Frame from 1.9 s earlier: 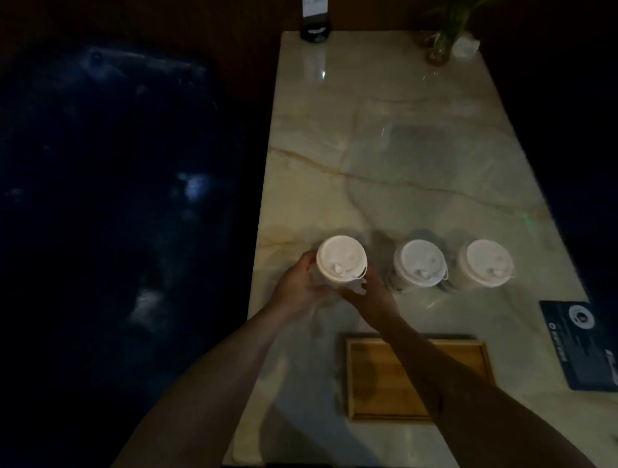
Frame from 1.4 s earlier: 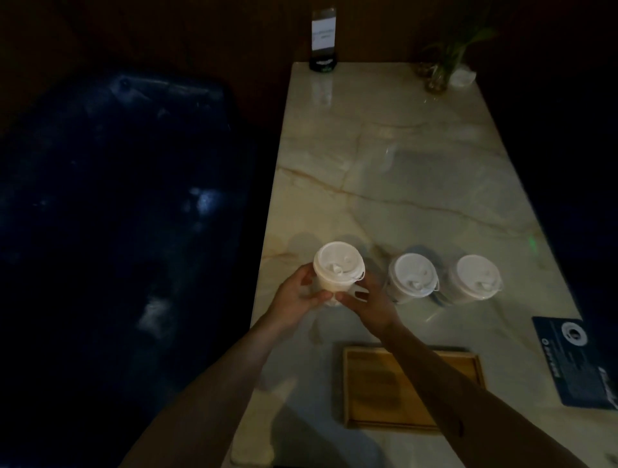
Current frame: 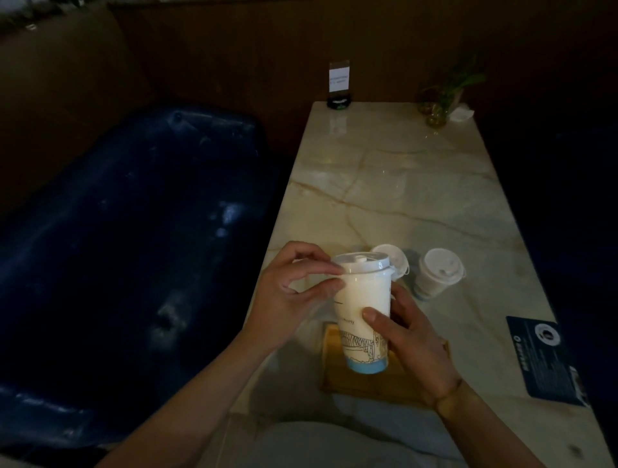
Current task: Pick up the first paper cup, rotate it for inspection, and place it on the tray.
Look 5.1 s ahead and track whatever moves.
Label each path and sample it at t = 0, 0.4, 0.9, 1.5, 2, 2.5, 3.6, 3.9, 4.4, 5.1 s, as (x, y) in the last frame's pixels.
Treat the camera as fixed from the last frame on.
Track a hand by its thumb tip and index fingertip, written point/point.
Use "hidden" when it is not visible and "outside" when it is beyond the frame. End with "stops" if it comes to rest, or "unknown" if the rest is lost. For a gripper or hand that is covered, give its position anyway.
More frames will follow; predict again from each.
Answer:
white printed paper cup with lid: (363, 311) (369, 302) (376, 295) (364, 281) (368, 287) (382, 292) (373, 288) (377, 292) (369, 288) (366, 286)
left hand: (340, 283)/(340, 270) (345, 274)/(344, 263) (339, 255)/(337, 245) (343, 247)/(339, 240) (351, 252)/(349, 244) (344, 247)/(343, 239) (357, 252)/(352, 244) (353, 251)/(349, 242) (359, 250)/(354, 242) (344, 247)/(351, 234)
right hand: (365, 317)/(369, 277) (353, 310)/(368, 271) (372, 286)/(371, 263) (353, 278)/(365, 251) (349, 289)/(368, 258) (390, 287)/(361, 271) (364, 281)/(378, 255) (378, 278)/(374, 255) (349, 287)/(358, 262) (358, 285)/(357, 264)

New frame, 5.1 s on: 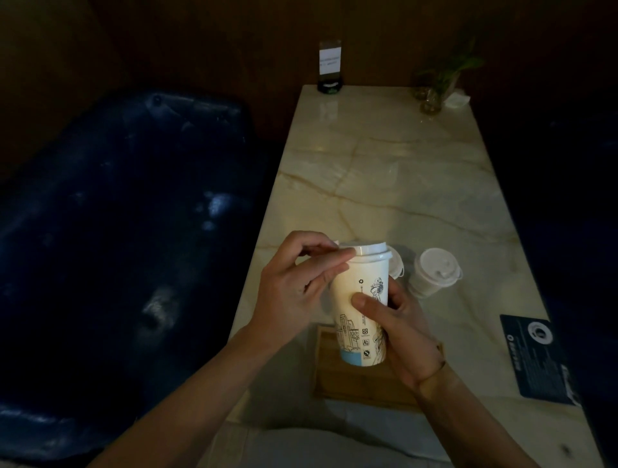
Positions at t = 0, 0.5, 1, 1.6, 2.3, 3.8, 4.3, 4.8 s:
white printed paper cup with lid: (361, 303) (355, 303) (356, 309) (360, 303) (366, 305) (382, 311) (377, 326) (353, 343)
left hand: (337, 261)/(345, 246) (328, 264)/(329, 247) (332, 266)/(331, 259) (335, 262)/(332, 255) (347, 259)/(350, 250) (357, 262)/(364, 257) (359, 319)/(344, 280) (335, 357)/(332, 319)
right hand: (353, 303)/(351, 276) (352, 304)/(351, 273) (351, 303)/(346, 270) (355, 303)/(356, 271) (359, 312)/(364, 270) (373, 313)/(374, 280) (372, 337)/(382, 292) (353, 365)/(363, 320)

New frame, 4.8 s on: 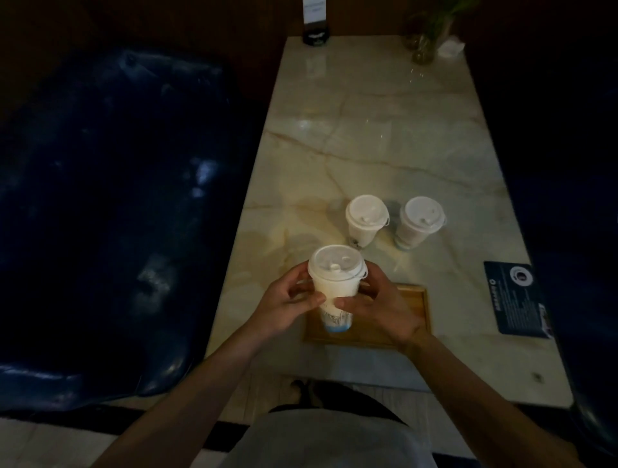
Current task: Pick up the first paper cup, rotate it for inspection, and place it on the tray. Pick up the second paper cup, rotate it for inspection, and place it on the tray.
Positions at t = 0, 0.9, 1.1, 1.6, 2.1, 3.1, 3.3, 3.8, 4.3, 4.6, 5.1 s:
white printed paper cup with lid: (337, 286) (323, 297) (324, 298) stops
white printed paper cup with lid: (365, 220) (365, 220) (365, 220) (365, 220) (365, 220) (365, 220) (365, 220) (364, 213) (352, 205) (328, 239) (305, 306)
left hand: (320, 300)/(316, 265) (314, 315)/(304, 280) (313, 316)/(304, 282) (312, 320)/(304, 286) (287, 315)/(291, 292) (351, 235)/(353, 196) (355, 235)/(357, 199) (351, 225)/(353, 196) (336, 200)/(333, 165) (308, 218)/(310, 182) (285, 263)/(288, 243)
right hand: (337, 306)/(347, 265) (323, 319)/(336, 283) (323, 320)/(335, 284) (323, 324)/(335, 286) (354, 328)/(355, 301) (363, 250)/(385, 234) (357, 245)/(381, 226) (356, 234)/(373, 215) (347, 227)/(373, 203) (324, 247)/(351, 214) (288, 302)/(331, 264)

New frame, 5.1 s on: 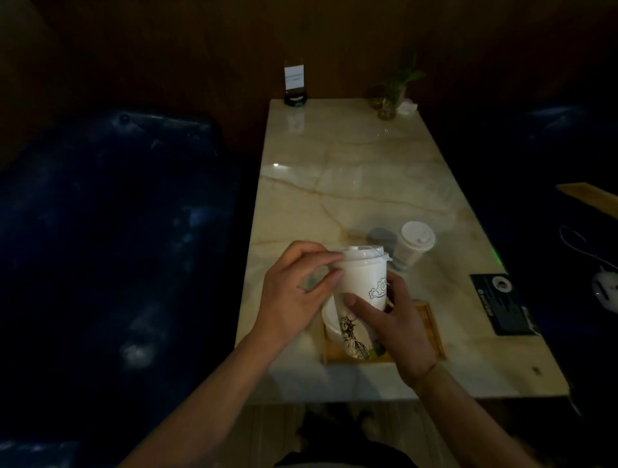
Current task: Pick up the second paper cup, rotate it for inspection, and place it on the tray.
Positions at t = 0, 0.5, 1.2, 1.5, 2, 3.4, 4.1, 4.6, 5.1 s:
white printed paper cup with lid: (361, 302) (386, 300) (409, 295) (413, 290) (391, 282) (389, 267) (396, 262) (401, 259) (389, 257)
left hand: (337, 270)/(338, 253) (364, 268)/(362, 260) (386, 255)/(384, 247) (379, 249)/(380, 240) (367, 249)/(367, 243) (369, 235)/(364, 230) (379, 229)/(372, 225) (367, 223)/(365, 217) (369, 226)/(363, 221)
right hand: (347, 301)/(367, 272) (371, 301)/(386, 269) (412, 287)/(391, 279) (429, 278)/(384, 279) (389, 271)/(382, 255) (397, 255)/(384, 244) (389, 254)/(383, 239) (412, 244)/(376, 250) (382, 255)/(375, 236)

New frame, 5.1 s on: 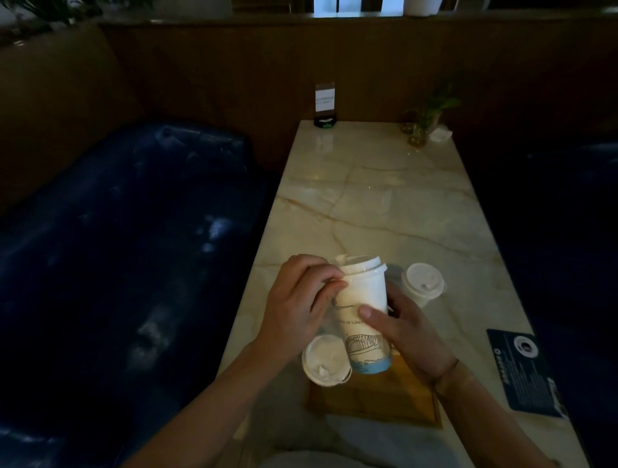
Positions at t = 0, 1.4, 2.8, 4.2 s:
white printed paper cup with lid: (363, 314) (369, 328) (369, 333) (362, 329)
left hand: (341, 278)/(336, 271) (340, 283)/(338, 276) (347, 285)/(340, 276) (351, 278)/(356, 273)
right hand: (353, 311)/(354, 286) (351, 331)/(352, 302) (373, 326)/(347, 306) (344, 331)/(363, 291)

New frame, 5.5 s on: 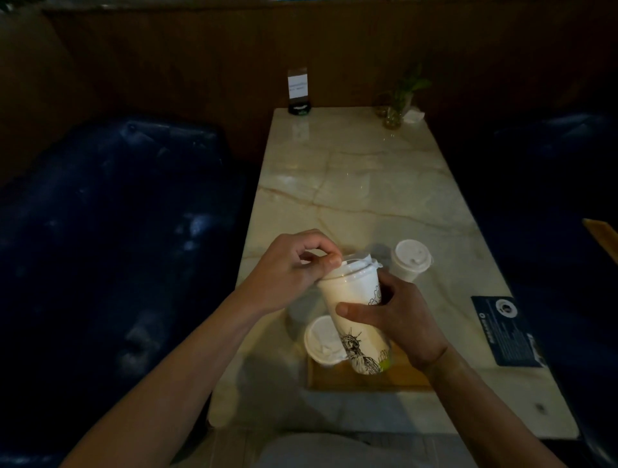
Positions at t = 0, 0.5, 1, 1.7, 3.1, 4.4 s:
white printed paper cup with lid: (355, 314) (367, 318) (413, 326) (410, 349) (375, 346) (372, 343)
left hand: (338, 259)/(344, 261) (349, 318)/(345, 275) (405, 341)/(391, 292) (406, 378)/(377, 339) (377, 373)/(359, 345) (425, 424)/(412, 409)
right hand: (339, 313)/(348, 280) (353, 333)/(368, 291) (411, 353)/(417, 302) (417, 381)/(414, 332) (382, 374)/(382, 330) (455, 412)/(446, 389)

